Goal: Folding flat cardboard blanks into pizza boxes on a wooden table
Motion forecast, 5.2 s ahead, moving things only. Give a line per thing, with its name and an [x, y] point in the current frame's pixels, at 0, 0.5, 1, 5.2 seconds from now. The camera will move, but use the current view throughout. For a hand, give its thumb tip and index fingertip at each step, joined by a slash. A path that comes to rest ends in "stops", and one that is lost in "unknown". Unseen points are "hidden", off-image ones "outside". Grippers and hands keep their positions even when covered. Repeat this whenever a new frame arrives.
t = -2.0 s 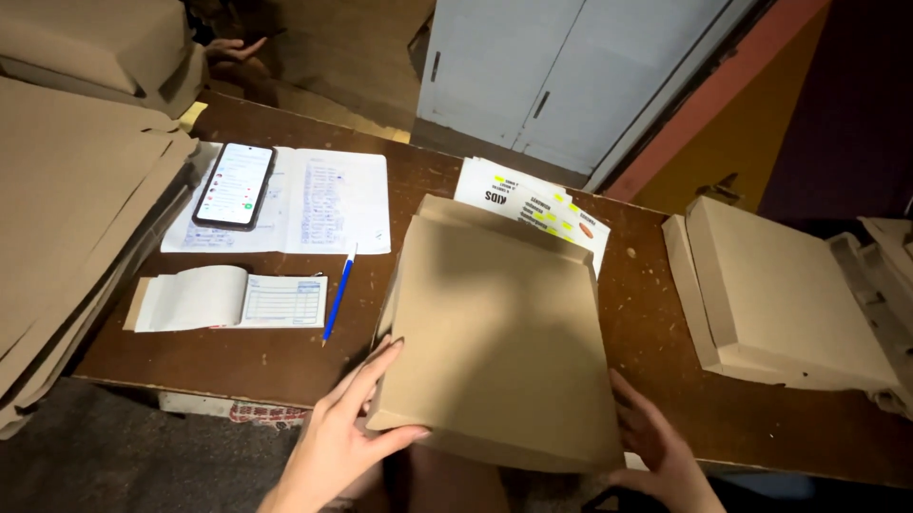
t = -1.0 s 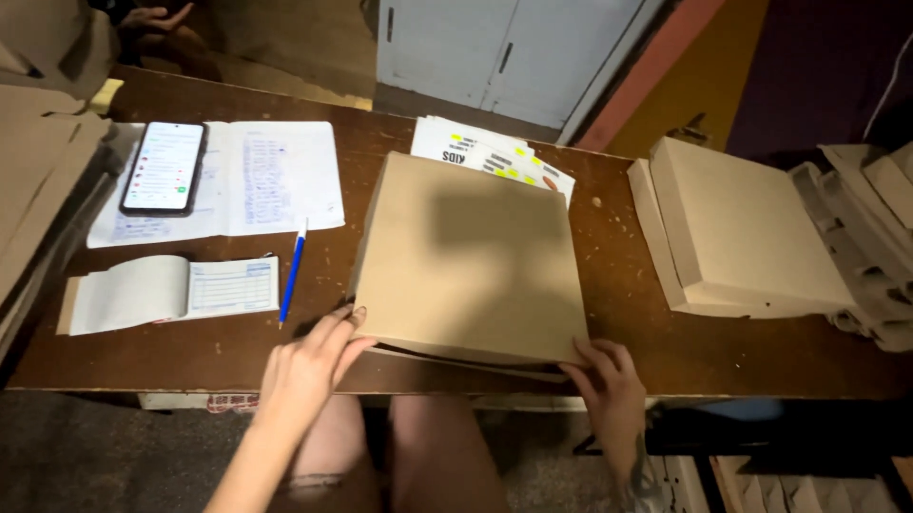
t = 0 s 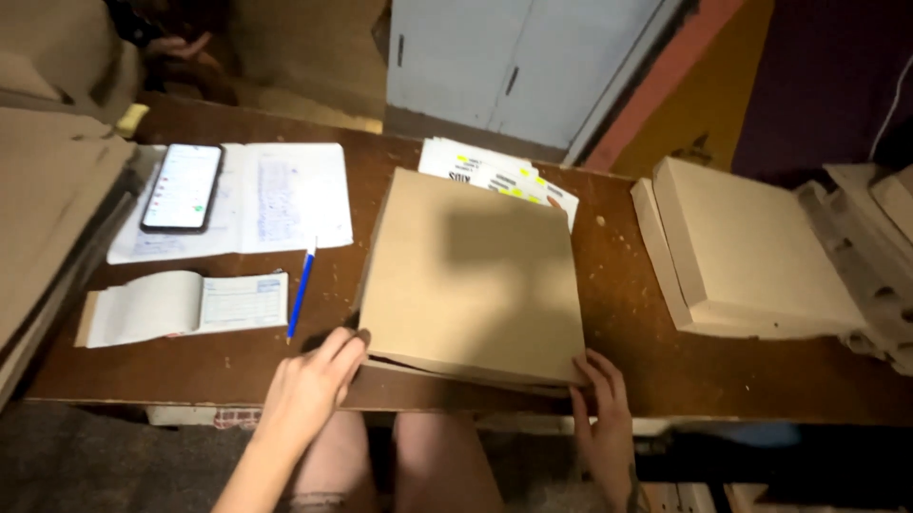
closed brown cardboard pizza box: [475, 279] [475, 277] [478, 272] [765, 226]
left hand: [358, 358]/[360, 347] [382, 359]/[366, 344] [424, 328]/[391, 278] [397, 376]/[385, 347]
right hand: [576, 387]/[578, 357] [562, 383]/[571, 356] [526, 348]/[551, 305] [882, 294]/[905, 310]

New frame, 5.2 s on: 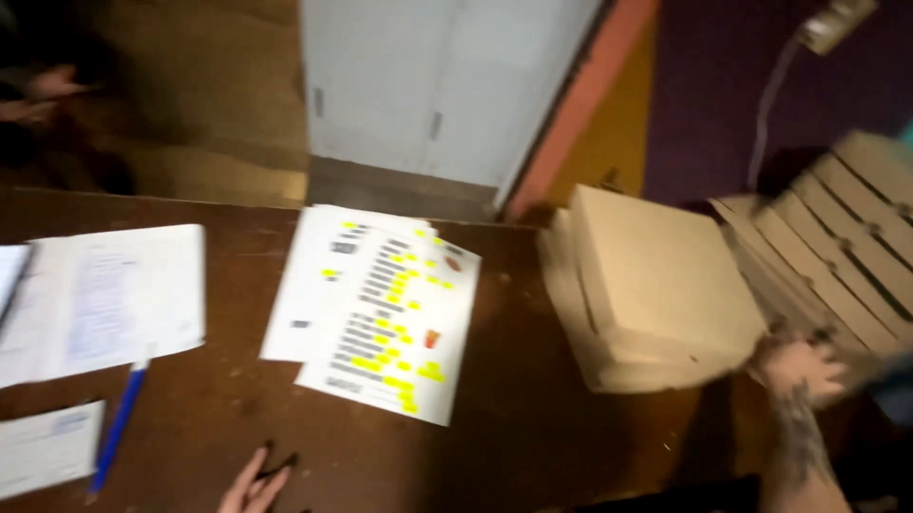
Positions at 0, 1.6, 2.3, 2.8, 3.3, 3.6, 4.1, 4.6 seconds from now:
brown cardboard pizza box blank: hidden outside [207, 411] [320, 392] [331, 371] [327, 377] [319, 380] [327, 372]
left hand: [279, 485]/[267, 449] outside outside outside [281, 494]/[270, 449] outside/[184, 495] outside outside
right hand: [768, 325]/[791, 338] outside [405, 476]/[420, 421] outside/[416, 507] [416, 458]/[427, 444] [448, 487]/[450, 482] outside/[451, 471] [466, 473]/[476, 464]

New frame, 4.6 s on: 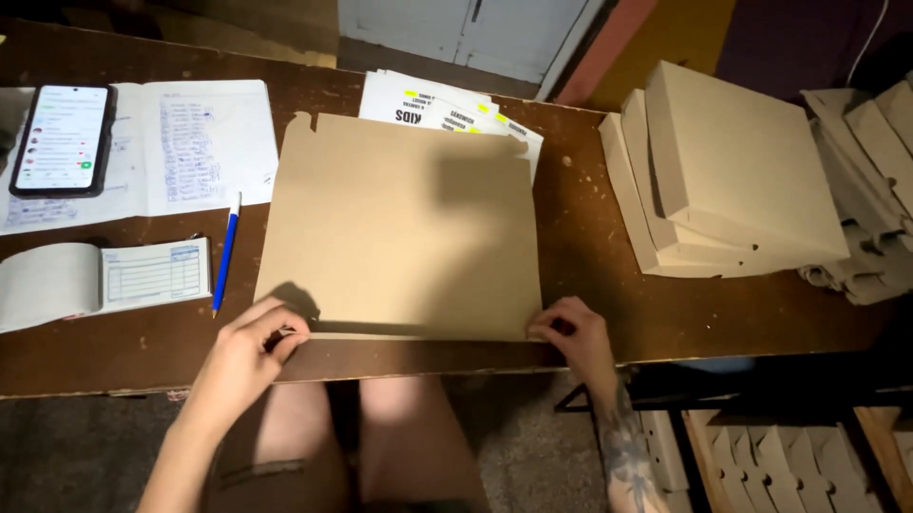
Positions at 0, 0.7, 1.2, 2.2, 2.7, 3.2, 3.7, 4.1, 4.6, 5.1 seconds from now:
brown cardboard pizza box blank: [407, 228] [459, 287] [456, 280] [407, 249] [401, 250] [407, 255] [488, 281] [453, 275] [410, 258] [410, 248]
left hand: [307, 341]/[308, 336] [349, 321]/[341, 313] [337, 442]/[360, 384] [325, 350]/[302, 336] [390, 376]/[375, 344] [368, 383]/[393, 363] [358, 384]/[392, 355] [338, 403]/[356, 373] [328, 381]/[296, 372] [332, 353]/[299, 342]
right hand: [528, 329]/[537, 322] [477, 448]/[470, 445] [409, 466]/[369, 428] [488, 352]/[487, 328] [544, 358]/[542, 354] [564, 371]/[563, 374] [403, 444]/[402, 415] [417, 416]/[403, 396] [506, 370]/[508, 361] [519, 401]/[533, 342]

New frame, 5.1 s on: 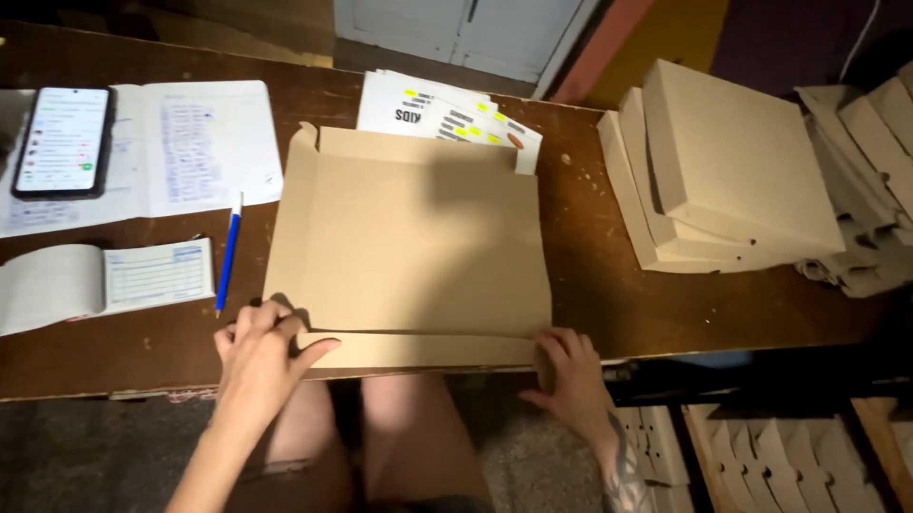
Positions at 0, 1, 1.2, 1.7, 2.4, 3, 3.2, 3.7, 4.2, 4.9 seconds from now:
brown cardboard pizza box blank: [411, 245] [459, 275] [456, 271] [431, 277] [435, 242] [418, 240] [411, 264] [422, 269] [406, 260] [445, 243]
left hand: [335, 349]/[302, 340] [327, 304]/[311, 294] [360, 337]/[373, 316] [331, 433]/[343, 384] [348, 354]/[326, 337] [364, 392]/[374, 387] [452, 417]/[450, 413] [490, 424]/[477, 420] [474, 374]/[493, 386] [345, 367]/[355, 335]
right hand: [521, 396]/[534, 336] [560, 460]/[554, 445] [420, 474]/[419, 444] [435, 430]/[425, 400] [497, 338]/[503, 335] [533, 304]/[544, 297] [532, 333]/[524, 313] [514, 432]/[518, 428] [520, 405]/[515, 398] [576, 335]/[575, 326]

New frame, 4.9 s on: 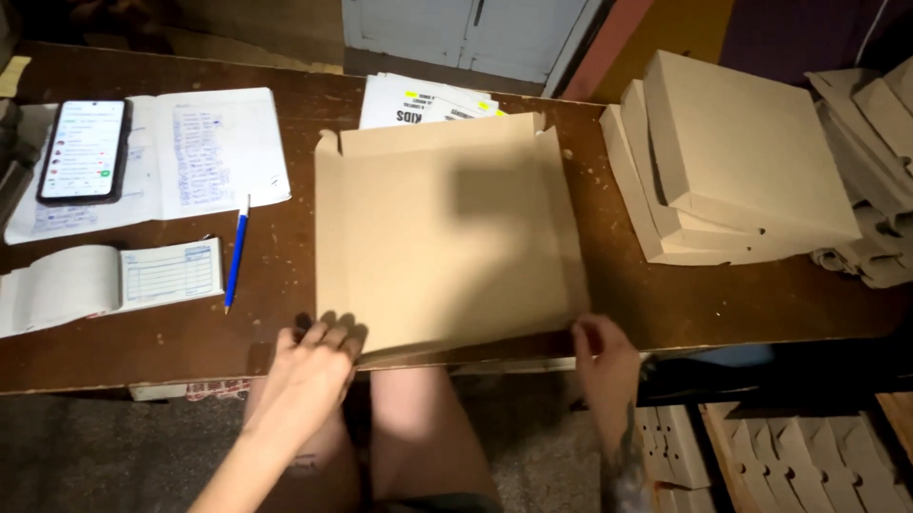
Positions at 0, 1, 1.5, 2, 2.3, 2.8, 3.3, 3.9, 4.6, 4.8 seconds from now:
brown cardboard pizza box blank: [445, 239] [433, 224] [425, 218] [439, 227] [391, 252] [390, 246] [380, 246] [392, 238] [419, 239] [427, 239]
left hand: [348, 362]/[358, 330] [480, 358]/[487, 361] [496, 350]/[478, 339] [395, 355]/[407, 339] [446, 407]/[470, 395] [465, 363]/[461, 371] [466, 361]/[455, 367] [232, 345]/[266, 311] [479, 422]/[494, 384] [460, 381]/[453, 378]
right hand: [579, 329]/[578, 321] [527, 380]/[527, 378] [502, 361]/[503, 359] [549, 316]/[570, 282] [498, 373]/[500, 322] [501, 392]/[497, 389] [470, 381]/[466, 373] [497, 369]/[496, 361] [481, 408]/[483, 376] [500, 392]/[500, 393]

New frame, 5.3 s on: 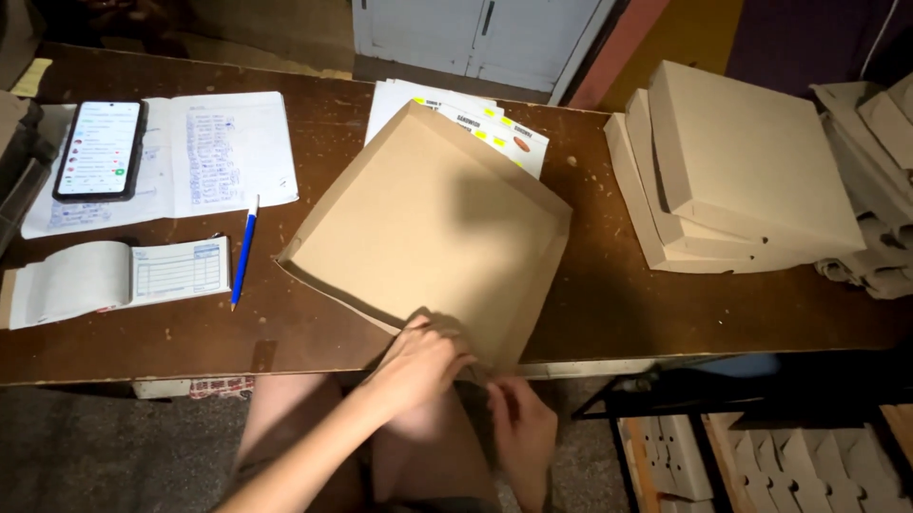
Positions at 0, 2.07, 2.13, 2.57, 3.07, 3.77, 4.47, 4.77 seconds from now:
brown cardboard pizza box blank: [431, 235] [793, 154] [724, 135] hidden hidden hidden [758, 134] [758, 134]
brown cardboard pizza box blank: hidden outside outside outside outside [206, 305] [419, 260] [430, 269]
left hand: [477, 360]/[469, 363] [304, 390]/[304, 377] [265, 389]/[259, 373] outside outside outside [350, 359]/[359, 331] [355, 359]/[362, 333]
right hand: [493, 389]/[492, 389] [682, 187]/[706, 189] [639, 204]/[667, 192] unknown

